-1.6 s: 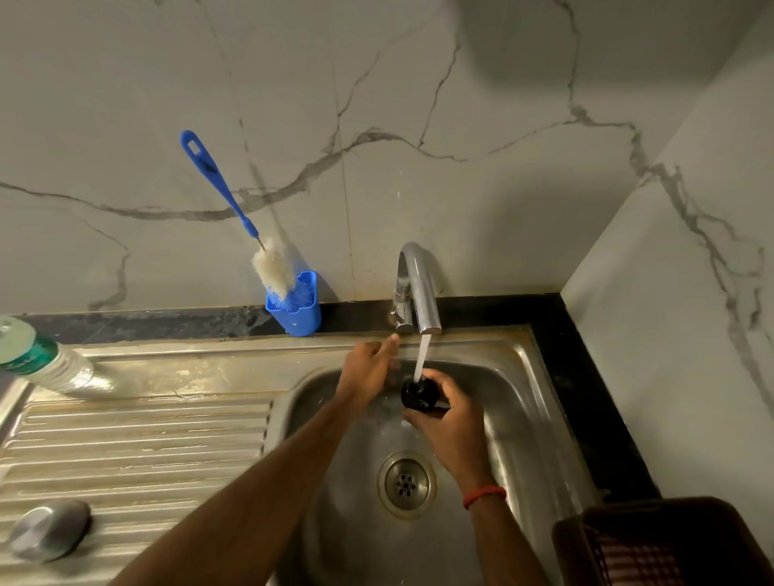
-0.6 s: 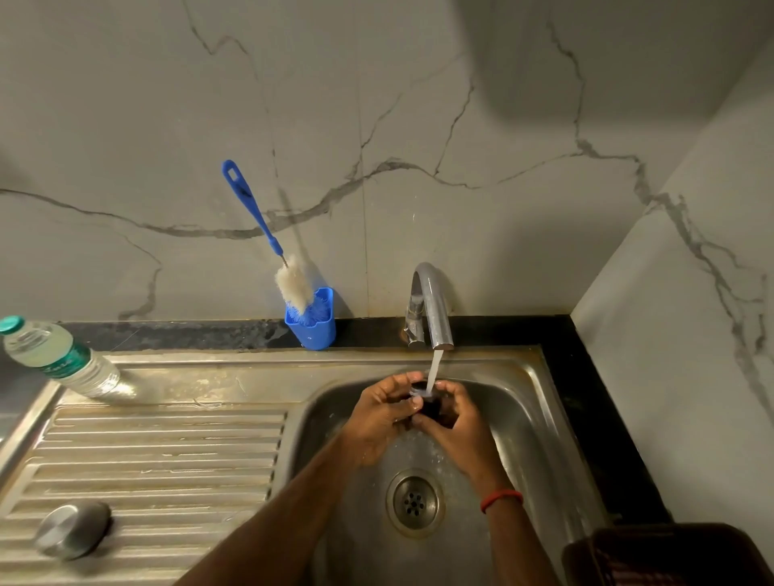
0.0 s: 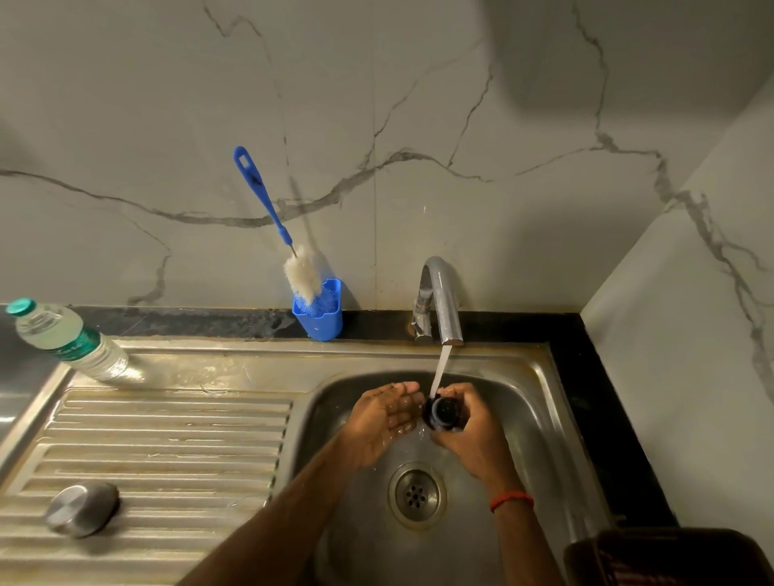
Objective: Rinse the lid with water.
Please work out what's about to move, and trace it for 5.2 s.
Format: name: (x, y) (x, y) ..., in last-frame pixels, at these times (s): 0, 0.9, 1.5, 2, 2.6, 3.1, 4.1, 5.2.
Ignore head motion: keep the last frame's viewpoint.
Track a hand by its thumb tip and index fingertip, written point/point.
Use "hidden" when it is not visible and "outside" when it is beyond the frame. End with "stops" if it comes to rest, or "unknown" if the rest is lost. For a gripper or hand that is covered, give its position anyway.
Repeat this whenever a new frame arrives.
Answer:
black bottle stopper lid: (445, 412) (433, 400) (422, 408) (433, 403) (451, 416) (449, 444) (432, 449) (442, 448)
left hand: (402, 389)/(418, 390) (396, 395)/(411, 401) (401, 350)/(406, 347) (441, 334)/(434, 314) (413, 396)/(418, 410) (409, 429)/(415, 433) (409, 436)/(427, 432) (390, 437)/(401, 436)
right hand: (431, 429)/(442, 398) (414, 421)/(426, 389) (410, 428)/(418, 400) (416, 419)/(428, 394) (444, 440)/(444, 392) (435, 466)/(439, 414) (414, 473)/(431, 420) (426, 463)/(440, 416)

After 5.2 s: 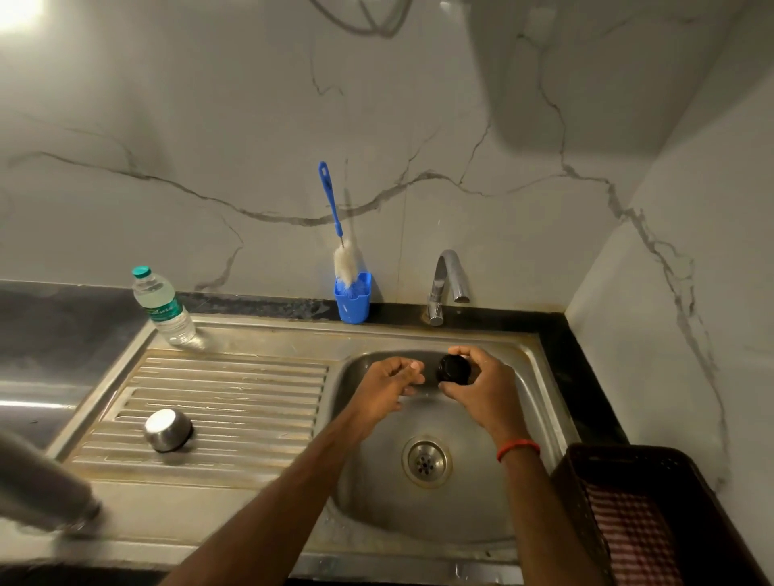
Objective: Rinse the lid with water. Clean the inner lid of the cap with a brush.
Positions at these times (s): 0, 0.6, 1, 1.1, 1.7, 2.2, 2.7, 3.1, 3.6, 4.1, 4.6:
black bottle stopper lid: (453, 370) (453, 368) (447, 395) (453, 377) (379, 369) (225, 400) (151, 490) (142, 506) stops
steel bottle cap: (167, 429) (167, 429) (167, 429) (167, 429) (167, 429) (167, 429) (167, 429) (174, 424) (186, 425) (243, 353) (286, 303)
left hand: (416, 363)/(423, 365) (433, 359)/(436, 351) (416, 364)/(421, 363) (416, 368)/(421, 365) (349, 365)/(354, 365) (206, 364)/(211, 365) (179, 404)/(169, 391) (181, 436)/(177, 406) (186, 438)/(190, 406) (237, 365)/(246, 334) (284, 313)/(291, 283)
right hand: (441, 385)/(452, 351) (439, 376)/(448, 342) (430, 415)/(445, 385) (429, 391)/(449, 364) (358, 385)/(378, 345) (196, 431)/(208, 391) (153, 512)/(135, 469) (128, 538)/(133, 479) (154, 501)/(169, 448) (252, 375)/(264, 348) (309, 282)/(325, 271)

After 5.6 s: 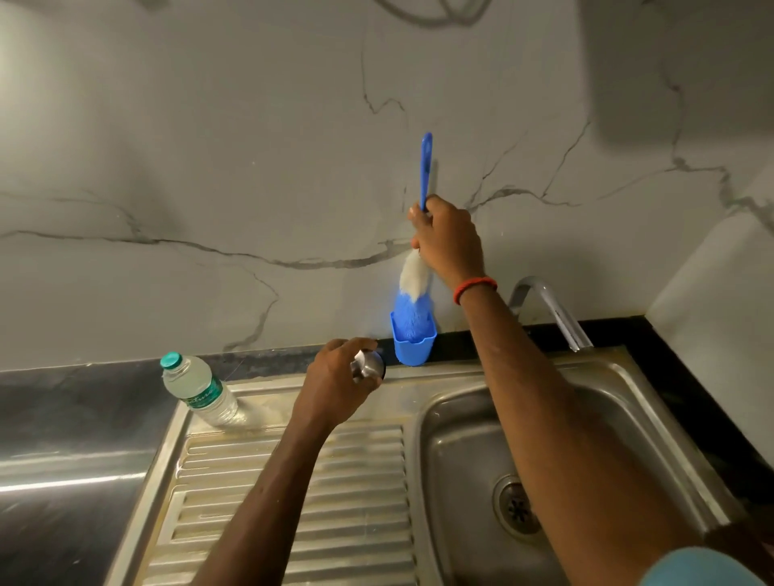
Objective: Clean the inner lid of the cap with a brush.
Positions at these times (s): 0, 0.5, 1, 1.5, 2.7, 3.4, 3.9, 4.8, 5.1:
steel bottle cap: (369, 364) (370, 411) (397, 480) (383, 492) (447, 503) (449, 480) (458, 469) (461, 466) (420, 418)
blue and white bottle brush: (418, 251) (476, 284) (511, 487) (578, 484) (607, 441) (599, 423) (603, 431) (605, 409) (571, 421)
left hand: (377, 381)/(375, 345) (374, 421)/(374, 381) (400, 465)/(398, 445) (372, 465)/(382, 456) (444, 463)/(465, 488) (450, 448)/(480, 486) (459, 425)/(476, 459) (460, 416)/(492, 451) (413, 394)/(427, 405)
right hand: (416, 204)/(416, 222) (484, 212)/(474, 234) (522, 483)/(509, 508) (635, 513)/(623, 497) (661, 457)/(660, 449) (666, 439)/(649, 419) (654, 443)/(643, 445) (641, 430)/(632, 424) (618, 451)/(614, 432)

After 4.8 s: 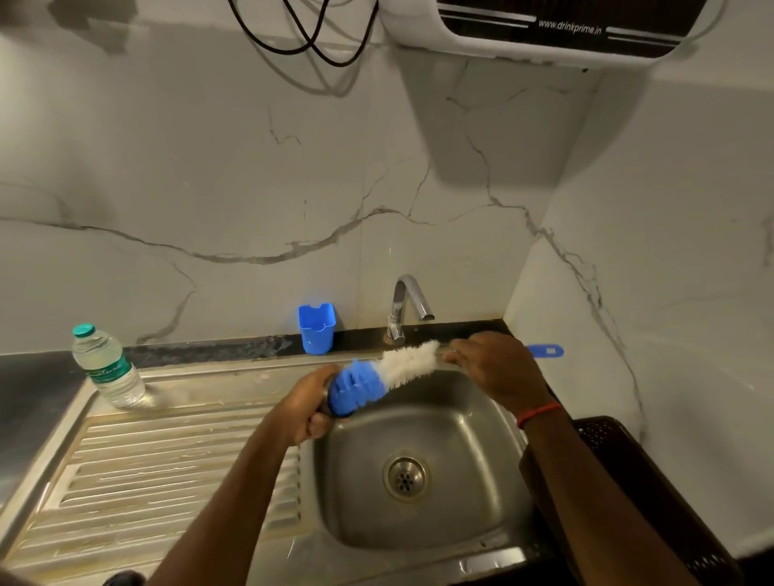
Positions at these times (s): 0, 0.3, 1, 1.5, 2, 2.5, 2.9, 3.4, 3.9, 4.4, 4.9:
steel bottle cap: (329, 396) (301, 363) (322, 375) (299, 350) (323, 376) (335, 382) (329, 396) (333, 398) (327, 379) (330, 377) (334, 376)
blue and white bottle brush: (435, 355) (410, 362) (421, 348) (410, 361) (445, 369) (473, 368) (411, 389) (408, 396) (426, 424) (417, 438) (414, 401)
left hand: (331, 360)/(355, 388) (296, 344)/(309, 356) (323, 351)/(326, 374) (294, 330)/(302, 342) (314, 351)/(324, 368) (329, 364)/(341, 372) (316, 380)/(327, 378) (323, 372)/(339, 370) (316, 363)/(334, 356) unknown
right hand: (443, 355)/(447, 360) (426, 366)/(431, 362) (433, 347)/(441, 345) (416, 363)/(416, 359) (460, 367)/(456, 362) (489, 373)/(489, 372) (425, 400)/(423, 409) (426, 413)/(424, 421) (434, 435)/(431, 444) (419, 441)/(415, 452) (423, 418)/(421, 429)

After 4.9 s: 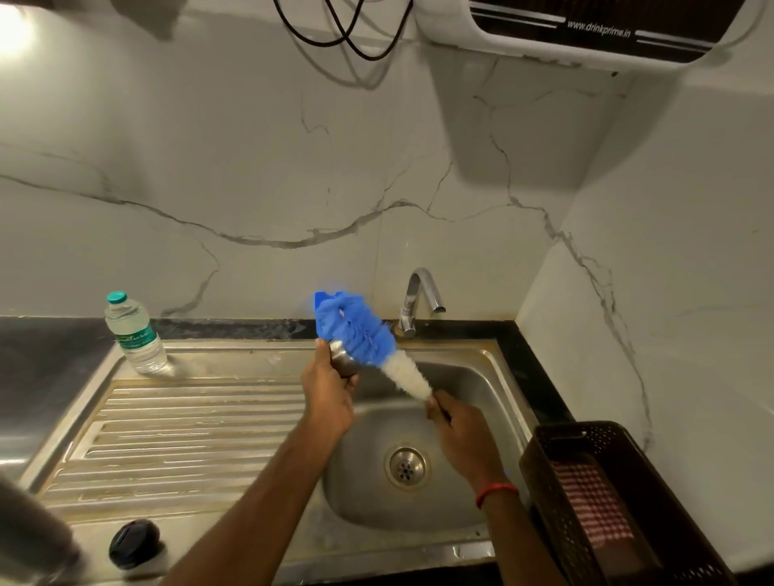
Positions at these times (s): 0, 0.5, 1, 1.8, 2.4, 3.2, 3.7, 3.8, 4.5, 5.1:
steel bottle cap: (345, 356) (337, 378) (333, 360) (344, 344) (342, 348) (338, 388) (335, 393) (331, 389) (343, 400) (341, 387)
blue and white bottle brush: (420, 387) (410, 404) (421, 411) (419, 407) (413, 403) (417, 391) (426, 401) (450, 422) (420, 399) (429, 391)
left hand: (326, 345)/(346, 348) (330, 364)/(339, 357) (296, 343)/(337, 342) (288, 343)/(349, 339) (279, 351)/(346, 344) (298, 341)/(344, 354) (271, 351)/(337, 351) (263, 352)/(337, 362) (265, 351)/(340, 347) (281, 337)/(348, 334)
right hand: (428, 404)/(425, 414) (422, 420)/(420, 429) (432, 424)/(432, 436) (428, 420)/(427, 429) (421, 419)/(418, 429) (436, 407)/(430, 409) (450, 417)/(444, 420) (463, 430)/(456, 434) (441, 414)/(442, 421) (438, 394)/(438, 404)

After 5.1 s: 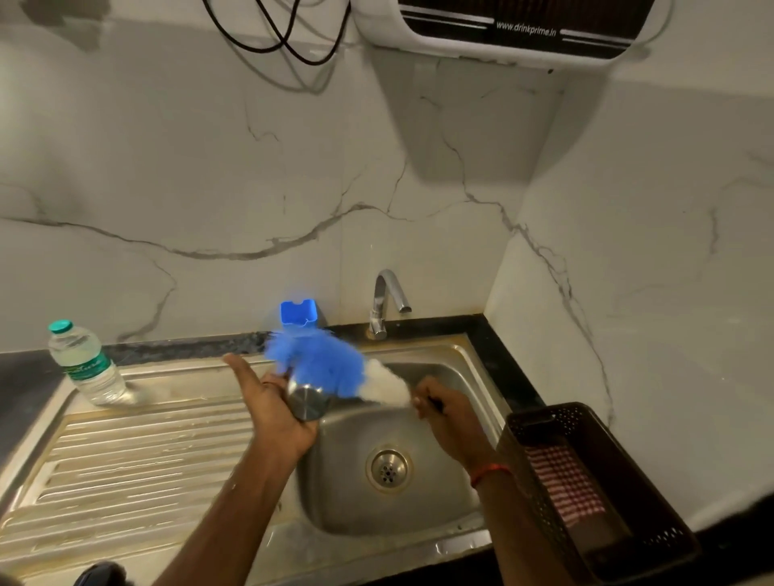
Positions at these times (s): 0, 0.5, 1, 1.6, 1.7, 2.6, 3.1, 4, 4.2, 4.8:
steel bottle cap: (307, 398) (314, 381) (305, 368) (308, 374) (305, 373) (290, 368) (293, 387) (295, 390) (296, 383) (290, 372)
blue and white bottle brush: (398, 391) (361, 372) (403, 389) (371, 389) (364, 380) (344, 367) (386, 406) (381, 402) (360, 377) (401, 379)
left hand: (240, 352)/(311, 342) (265, 342)/(316, 348) (290, 359)/(301, 360) (265, 353)/(314, 356) (267, 345)/(315, 356) (243, 344)/(299, 353) (232, 366)/(299, 361) (252, 354)/(307, 359) (265, 344)/(305, 350) (312, 387)/(280, 352)
right hand: (407, 394)/(408, 404) (378, 392)/(377, 404) (414, 413)/(410, 398) (385, 416)/(377, 407) (381, 408)/(372, 399) (371, 403)/(364, 398) (404, 426)/(399, 414) (391, 414)/(380, 401) (385, 402)/(375, 391) (426, 397)/(425, 391)

